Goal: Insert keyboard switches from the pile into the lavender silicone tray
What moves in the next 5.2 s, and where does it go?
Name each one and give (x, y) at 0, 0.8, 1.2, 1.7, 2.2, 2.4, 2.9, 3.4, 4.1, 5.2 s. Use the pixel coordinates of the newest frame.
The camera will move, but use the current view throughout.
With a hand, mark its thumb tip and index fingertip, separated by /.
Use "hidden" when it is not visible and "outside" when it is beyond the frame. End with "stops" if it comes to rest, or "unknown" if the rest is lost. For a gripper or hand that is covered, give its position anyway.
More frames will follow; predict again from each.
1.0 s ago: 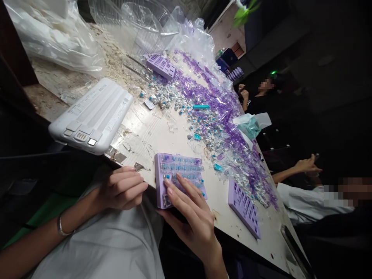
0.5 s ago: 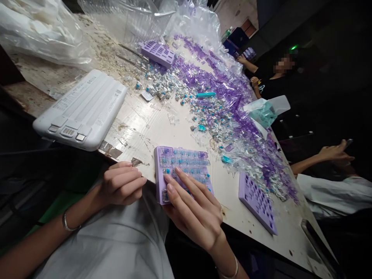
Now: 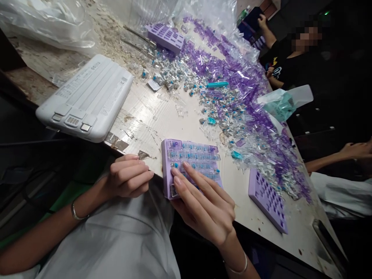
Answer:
lavender keyboard tray filled with switches: (191, 168) (193, 165) (193, 164) (193, 165) (231, 186) (234, 183) (254, 193) (273, 212) (266, 191) (294, 234)
right hand: (174, 192)/(171, 183) (181, 191)/(177, 177) (180, 192)/(180, 178) (182, 192)/(177, 180) (239, 249)/(253, 200) (229, 242)/(232, 191) unknown

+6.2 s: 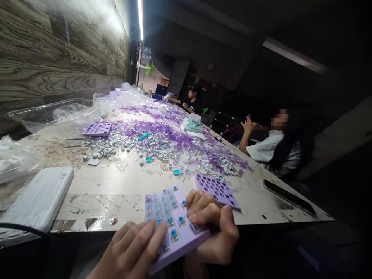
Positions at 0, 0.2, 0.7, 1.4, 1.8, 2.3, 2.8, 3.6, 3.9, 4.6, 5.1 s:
lavender keyboard tray filled with switches: (173, 225) (169, 221) (148, 212) (132, 227) (135, 233) (133, 238) (122, 247) (123, 214) (131, 206) (129, 203) (127, 199)
left hand: (145, 245)/(164, 226) (144, 242)/(161, 227) (127, 228)/(134, 218) (114, 250)/(94, 211) (115, 260)/(91, 222) (91, 272)/(74, 235) (94, 278)/(75, 228) (112, 206)/(111, 185) (123, 193)/(129, 178) (124, 251)/(153, 236) (103, 239)/(122, 219)
right hand: (226, 209)/(195, 230) (213, 211)/(192, 209) (176, 230)/(163, 232) (144, 266)/(134, 238) (142, 261)/(134, 245) (135, 268)/(127, 250) outside/(125, 253) outside (172, 254)/(160, 240) (155, 152)/(155, 150) (151, 176)/(147, 175)

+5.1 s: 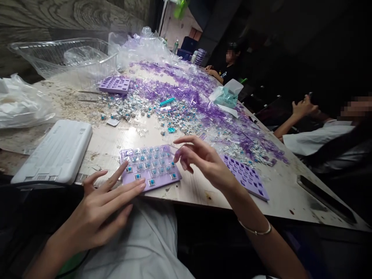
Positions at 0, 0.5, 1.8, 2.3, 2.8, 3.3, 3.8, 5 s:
lavender keyboard tray filled with switches: (150, 167) (143, 167) (142, 164) (142, 163) (143, 163) (143, 163) (142, 164) (145, 161)
long translucent purple keycap: (184, 160) (139, 173) (138, 161) (139, 161) (134, 168) (134, 168) (132, 171) (134, 164)
left hand: (125, 200)/(145, 186) (121, 185)/(123, 160) (125, 181)/(135, 163) (122, 181)/(135, 163) (125, 183)/(135, 166) (127, 184)/(135, 169) (128, 183)/(136, 171) (140, 193)/(145, 178)
right hand: (182, 148)/(175, 145) (148, 171)/(146, 172) (139, 157)/(142, 162) (143, 165)/(136, 162) (143, 172)/(136, 172) (140, 175)/(137, 173) (136, 176)/(137, 181) (172, 108)/(171, 105)

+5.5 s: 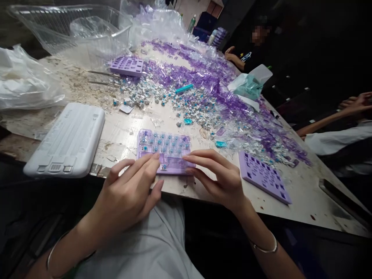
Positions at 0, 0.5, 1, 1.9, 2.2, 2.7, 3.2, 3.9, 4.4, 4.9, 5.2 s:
lavender keyboard tray filled with switches: (164, 153) (164, 151) (165, 151) (168, 153) (171, 153) (164, 153) (166, 153) (172, 152) (172, 154) (172, 152) (168, 151)
long translucent purple keycap: (173, 161) (166, 165) (164, 166) (164, 169) (161, 168) (161, 168) (161, 168) (168, 168) (168, 167) (164, 167) (164, 168)
left hand: (161, 179)/(165, 161) (154, 178)/(163, 163) (154, 183)/(165, 167) (165, 189)/(169, 172) (134, 175)/(152, 159) (148, 176)/(156, 158) (153, 170)/(154, 158) (159, 189)/(167, 181) (161, 192)/(167, 189) (148, 183)/(161, 177) (147, 174)/(156, 154)
right hand: (189, 166)/(181, 157) (177, 170)/(167, 161) (171, 170)/(160, 165) (171, 176)/(162, 167) (172, 167)/(166, 147) (163, 159)/(151, 158) (164, 157)/(154, 158) (180, 180)/(170, 165) (175, 176)/(169, 177) (180, 172)/(169, 169) (168, 166)/(157, 152)

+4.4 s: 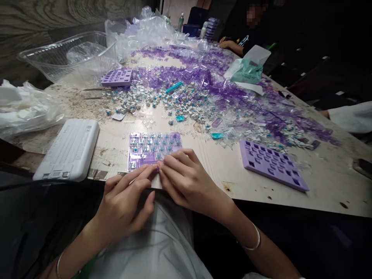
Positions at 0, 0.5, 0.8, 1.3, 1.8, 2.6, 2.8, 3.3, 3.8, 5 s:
left hand: (150, 190)/(155, 187) (137, 182)/(145, 175) (136, 174)/(139, 155) (142, 177)/(143, 155) (148, 180)/(158, 158) (157, 179)/(160, 165) (155, 178)/(159, 163) (154, 186)/(162, 166) (155, 189)/(167, 171) (153, 188)/(160, 174)
right hand: (161, 173)/(159, 175) (163, 168)/(156, 167) (153, 164)/(145, 154) (154, 162)/(144, 160) (170, 170)/(159, 155) (164, 172)/(162, 174) (164, 171)/(160, 171) (241, 118)/(234, 115) (229, 111)/(231, 105) (218, 128)/(216, 122)

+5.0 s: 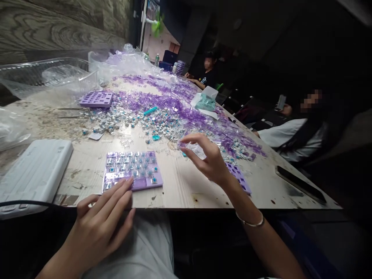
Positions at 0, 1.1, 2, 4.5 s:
lavender keyboard tray filled with switches: (133, 171) (124, 172) (123, 171) (130, 151)
small translucent purple keycap: (181, 145) (112, 166) (110, 167) hidden
left hand: (128, 210)/(135, 194) (97, 185)/(101, 170) (106, 186)/(112, 170) (109, 184)/(124, 174)
right hand: (182, 150)/(180, 145) (116, 169)/(113, 167) (118, 175)/(110, 171) (135, 117)/(136, 118)

